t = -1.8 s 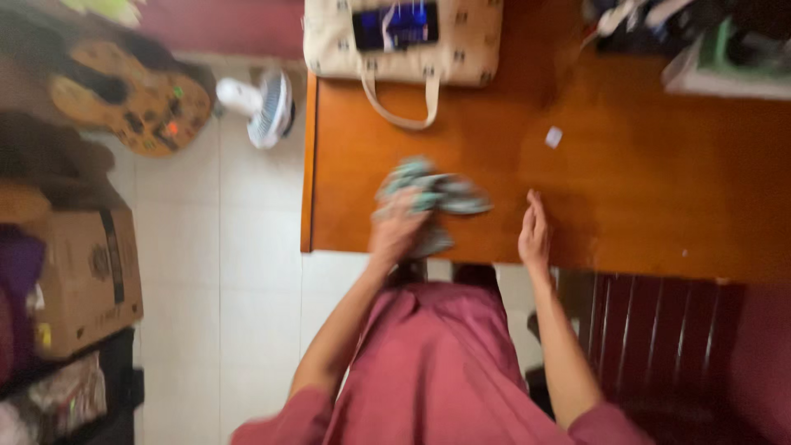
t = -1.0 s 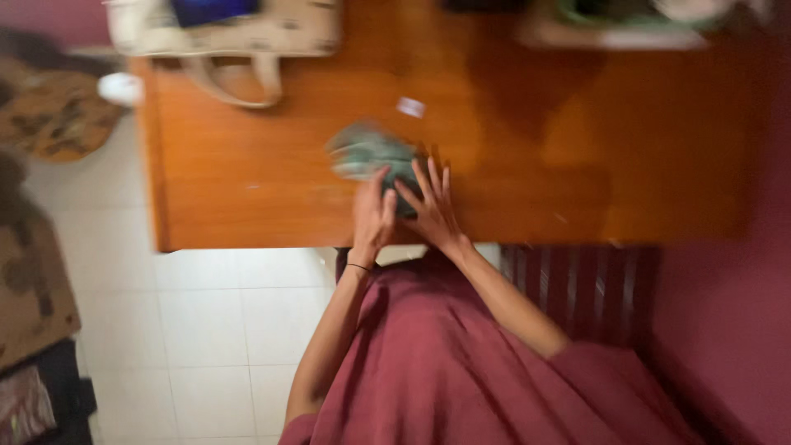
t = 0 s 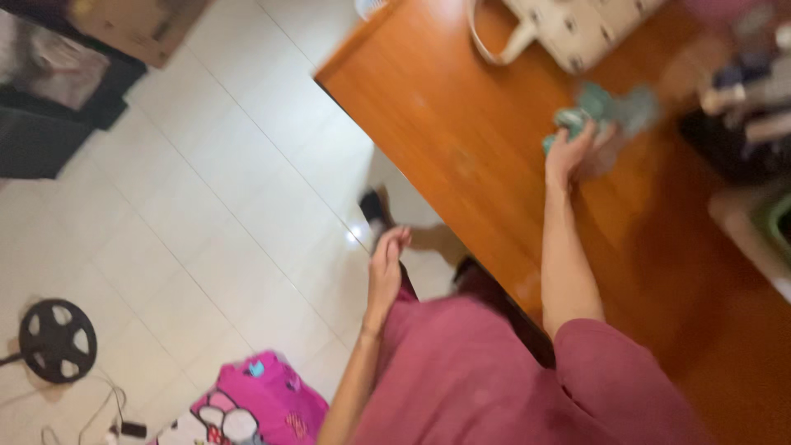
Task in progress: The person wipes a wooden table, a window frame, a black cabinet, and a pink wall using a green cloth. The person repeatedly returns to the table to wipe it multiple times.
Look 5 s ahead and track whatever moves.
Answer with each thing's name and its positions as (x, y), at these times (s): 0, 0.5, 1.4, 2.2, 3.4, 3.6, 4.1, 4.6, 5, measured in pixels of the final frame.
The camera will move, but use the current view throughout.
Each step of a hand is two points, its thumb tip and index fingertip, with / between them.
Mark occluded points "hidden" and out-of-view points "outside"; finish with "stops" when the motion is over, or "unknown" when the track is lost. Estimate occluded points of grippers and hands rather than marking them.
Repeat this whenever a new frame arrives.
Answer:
green cloth: (599, 117) (397, 13) (547, 262) (598, 234) (441, 67) (500, 186) (557, 263) (653, 286) (504, 105)
left hand: (394, 239)/(404, 231) (332, 158)/(347, 152) (493, 207)/(496, 218) (529, 249)/(538, 244) (462, 108)/(473, 76) (462, 208)/(492, 210) (557, 228)/(575, 210) (429, 203)/(440, 197) (384, 209)/(394, 200)
right hand: (558, 130)/(584, 117) (388, 54)/(393, 39) (511, 270)/(525, 273) (580, 252)/(593, 248) (509, 212)/(519, 208) (499, 253)/(509, 251) (499, 263)/(539, 253) (618, 286)/(642, 282) (465, 147)/(472, 124)

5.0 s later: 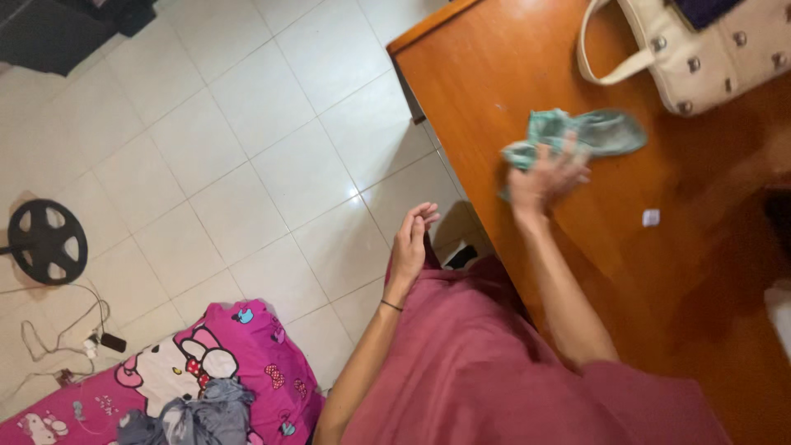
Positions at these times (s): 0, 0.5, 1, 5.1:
green cloth: (569, 138) (515, 35) (473, 79) hidden
left hand: (419, 219)/(431, 210) (377, 108)/(392, 108) outside outside
right hand: (514, 170)/(528, 149) (477, 70)/(493, 47) (442, 113)/(451, 98) unknown

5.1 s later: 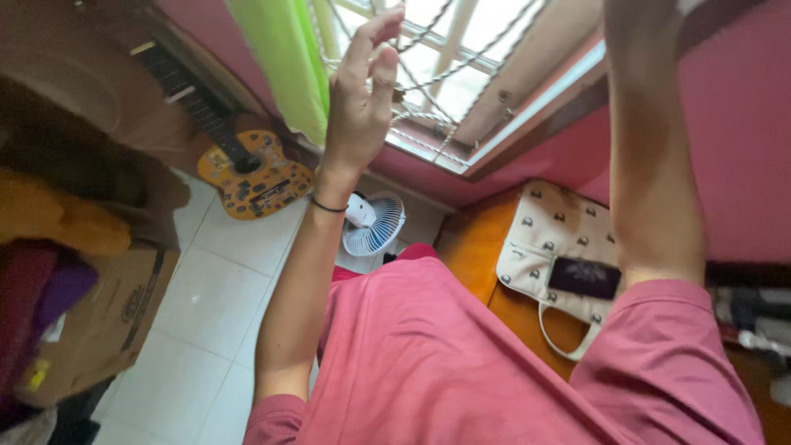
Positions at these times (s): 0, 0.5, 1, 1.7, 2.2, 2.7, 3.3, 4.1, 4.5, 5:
green cloth: hidden hidden hidden (463, 117) (441, 257) outside outside outside hidden hidden
left hand: (396, 50)/(404, 12) (371, 51)/(381, 9) (478, 83)/(504, 23) (359, 147)/(366, 106) (312, 191)/(284, 151) outside outside outside outside outside

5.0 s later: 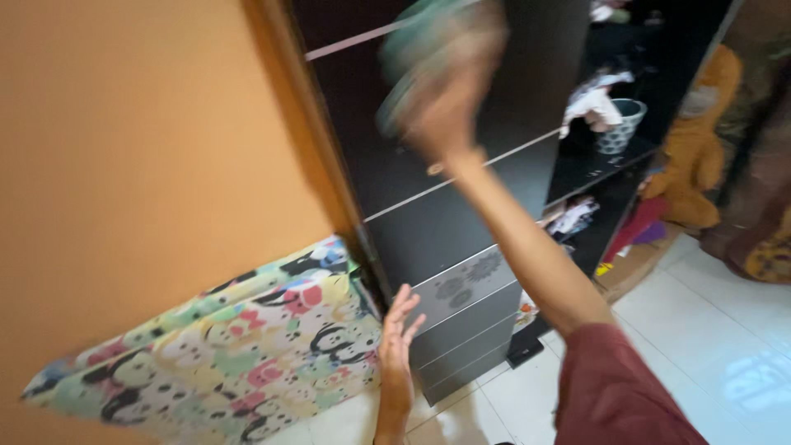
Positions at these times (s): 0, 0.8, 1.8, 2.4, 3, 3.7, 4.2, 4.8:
green cloth: (423, 52) (539, 130) (418, 179) (423, 57) (566, 73) (449, 200) (443, 45) (533, 65)
left hand: (389, 327)/(410, 298) (436, 286)/(393, 266) (514, 256)/(515, 221) (418, 261)/(406, 224) (359, 265)/(323, 231) (529, 274)/(522, 255) (504, 245)/(477, 214) (471, 255)/(458, 223)
right hand: (422, 81)/(437, 52) (494, 179)/(517, 155) (432, 205)/(423, 188) (429, 104)/(434, 73) (522, 90)/(558, 70) (468, 219)/(454, 212) (433, 116)/(428, 93) (484, 103)/(534, 79)

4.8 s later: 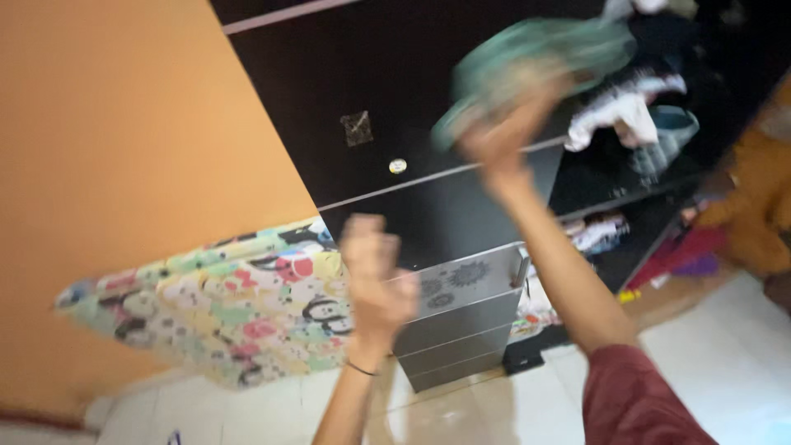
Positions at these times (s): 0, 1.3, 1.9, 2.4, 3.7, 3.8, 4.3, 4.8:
green cloth: (531, 72) (473, 142) (403, 9) (508, 71) (600, 336) (683, 442) outside outside
left hand: (409, 272)/(395, 238) (341, 294)/(327, 260) (426, 234)/(403, 201) (413, 253)/(379, 219) (480, 311)/(477, 281) (539, 344)/(544, 329) outside outside
right hand: (473, 107)/(530, 88) (448, 175)/(452, 150) (411, 64)/(416, 30) (457, 142)/(461, 118) (599, 333)/(607, 320) (678, 436)/(672, 423) outside outside

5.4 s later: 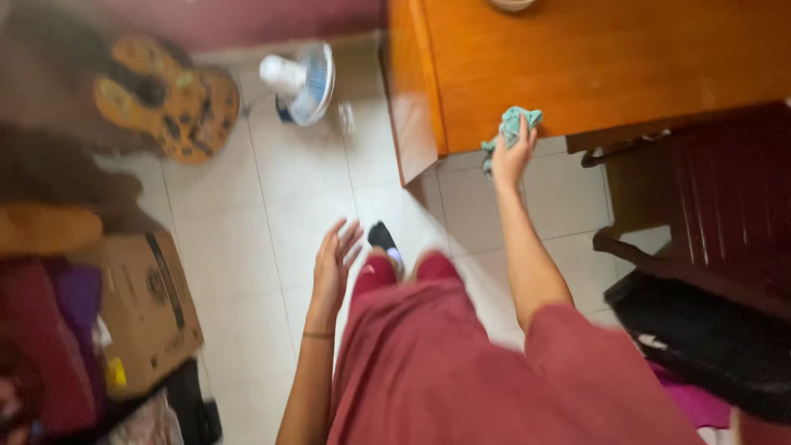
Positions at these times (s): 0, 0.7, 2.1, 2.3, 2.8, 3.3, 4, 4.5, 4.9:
green cloth: (514, 131) (461, 114) (768, 65) outside (658, 9) (489, 122) (544, 43) (622, 35) outside
left hand: (332, 235)/(345, 220) (456, 172)/(457, 163) (726, 109)/(709, 101) (732, 89)/(717, 81) (659, 126)/(648, 117) (545, 155)/(535, 148) (543, 70)/(539, 55) (619, 47)/(613, 33) (725, 26)/outside
right hand: (492, 141)/(508, 114) (469, 121)/(457, 103) (753, 81)/(760, 69) (769, 44)/(780, 39) (649, 35)/(656, 10) (506, 124)/(491, 110) (664, 95)/(651, 93) (730, 97)/(727, 91) (778, 55)/outside

